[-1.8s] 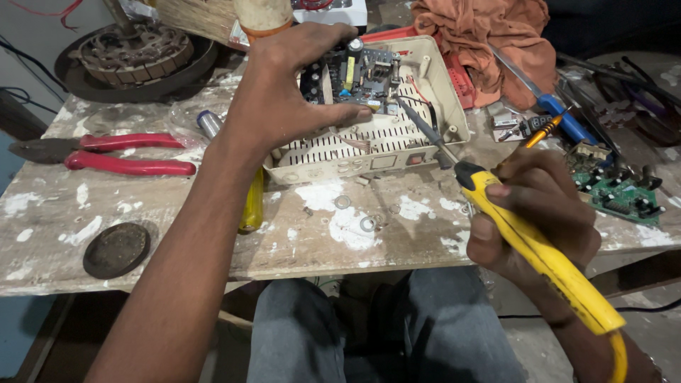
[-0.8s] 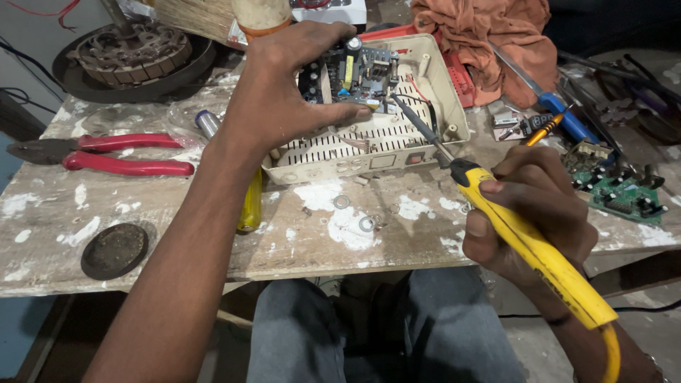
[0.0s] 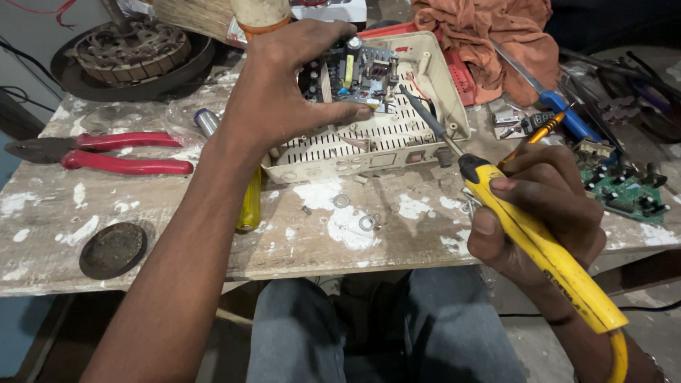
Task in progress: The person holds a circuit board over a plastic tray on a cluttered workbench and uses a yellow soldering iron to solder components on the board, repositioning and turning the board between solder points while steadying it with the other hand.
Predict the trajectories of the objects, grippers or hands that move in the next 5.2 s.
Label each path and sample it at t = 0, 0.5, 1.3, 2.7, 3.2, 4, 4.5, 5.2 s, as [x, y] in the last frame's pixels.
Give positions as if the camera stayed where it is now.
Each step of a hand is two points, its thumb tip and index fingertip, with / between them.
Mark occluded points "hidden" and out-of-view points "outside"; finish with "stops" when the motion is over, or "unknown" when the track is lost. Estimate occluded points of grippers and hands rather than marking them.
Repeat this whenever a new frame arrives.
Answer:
yellow soldering iron: [511, 211] [504, 212] [508, 213] [511, 204] [511, 205] [512, 205] [513, 206] [515, 193]
right hand: [472, 203]/[526, 179] [466, 208]/[501, 180] [465, 210]/[496, 180] [474, 198]/[530, 176] [473, 200]/[531, 175] [474, 201]/[538, 177] [474, 200]/[523, 177] [477, 198]/[521, 181]

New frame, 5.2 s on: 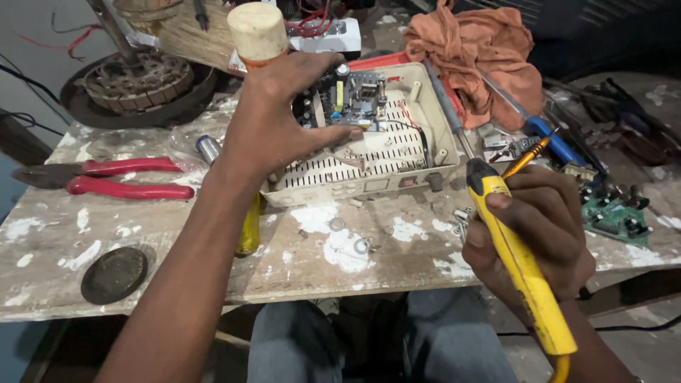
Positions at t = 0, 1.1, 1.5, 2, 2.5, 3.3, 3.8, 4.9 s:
yellow soldering iron: [504, 217] [432, 117] [445, 104] [448, 102] [446, 101] [453, 99] [470, 97] [471, 96]
dark circuit board with capacitors: [342, 100] [349, 121] [340, 110] [327, 113] [326, 118] [359, 145] [373, 136] [378, 131]
left hand: [353, 131]/[335, 55] [356, 148]/[341, 71] [350, 141]/[325, 58] [331, 142]/[321, 68] [333, 145]/[332, 76] [366, 175]/[368, 111] [380, 164]/[382, 110] [360, 154]/[348, 114]
right hand: [469, 221]/[510, 206] [408, 145]/[417, 125] [418, 142]/[427, 118] [419, 136]/[430, 118] [418, 135]/[429, 116] [423, 137]/[436, 112] [436, 130]/[453, 104] [434, 130]/[456, 103]

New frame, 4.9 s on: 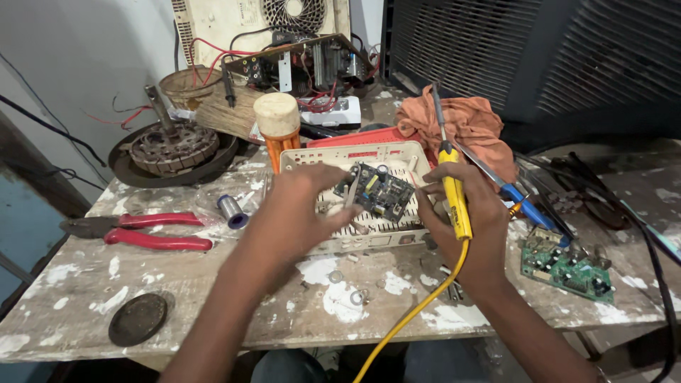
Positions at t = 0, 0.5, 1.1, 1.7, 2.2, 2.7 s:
yellow soldering iron: [450, 168] [451, 167] [453, 175] [355, 190] [94, 232] [116, 241]
left hand: [355, 215]/[346, 179] [388, 228]/[379, 212] [383, 226]/[377, 210] [369, 254]/[360, 226] [115, 289]/[127, 260] [126, 283]/[134, 267]
right hand: [421, 195]/[437, 174] [421, 194]/[438, 175] [443, 213]/[438, 175] [362, 239]/[333, 177] [274, 226]/[270, 208] [243, 211]/[238, 186]

